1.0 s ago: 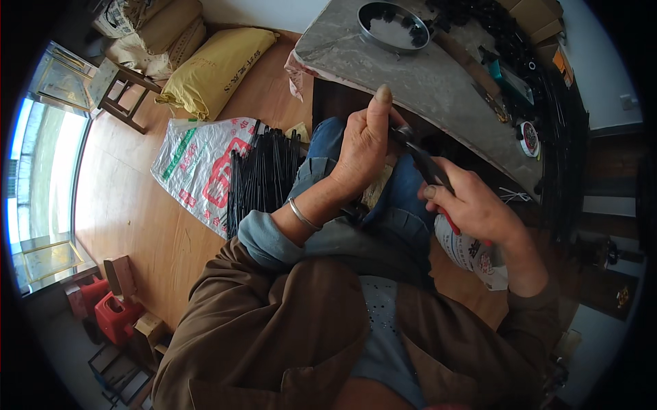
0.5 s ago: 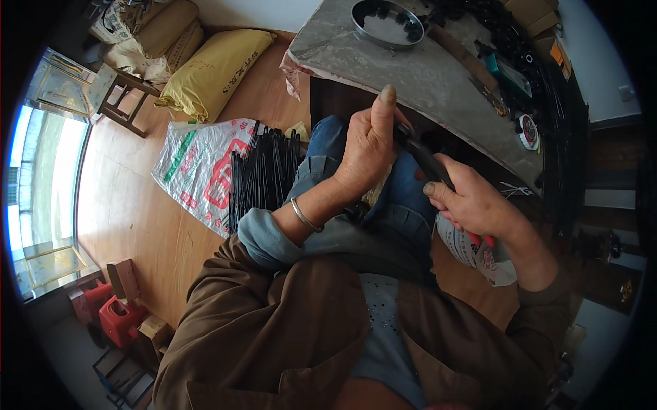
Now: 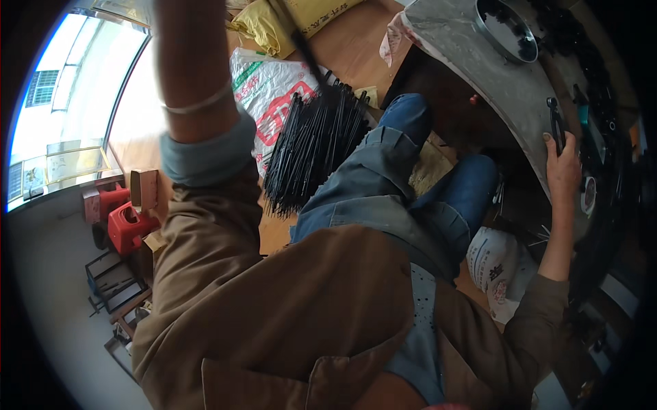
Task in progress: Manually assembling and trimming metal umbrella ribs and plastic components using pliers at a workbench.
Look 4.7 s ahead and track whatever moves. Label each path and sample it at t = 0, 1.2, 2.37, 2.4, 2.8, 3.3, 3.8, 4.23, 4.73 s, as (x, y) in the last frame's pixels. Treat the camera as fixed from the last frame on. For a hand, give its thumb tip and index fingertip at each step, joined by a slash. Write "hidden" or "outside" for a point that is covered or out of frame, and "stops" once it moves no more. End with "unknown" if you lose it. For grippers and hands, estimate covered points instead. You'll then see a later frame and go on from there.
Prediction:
bunch of loose black umbrella ribs: hidden hidden hidden hidden (611, 233) hidden (622, 199) (603, 161) hidden
right hand: (547, 135)/(563, 134) (602, 222)/(607, 226) (608, 225)/(616, 235) (608, 224)/(615, 233) (612, 220)/(615, 230) unknown

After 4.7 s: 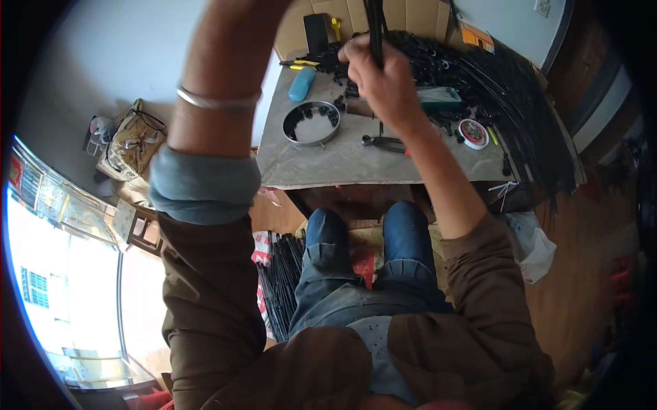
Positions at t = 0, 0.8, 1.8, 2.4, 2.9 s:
bunch of loose black umbrella ribs: (376, 41) (400, 42) (413, 85) (376, 87) (409, 77)
right hand: (346, 52)/(343, 63) (406, 86)/(407, 96) (427, 116)/(414, 118) (535, 70)/(521, 67) (448, 105)/(450, 85)

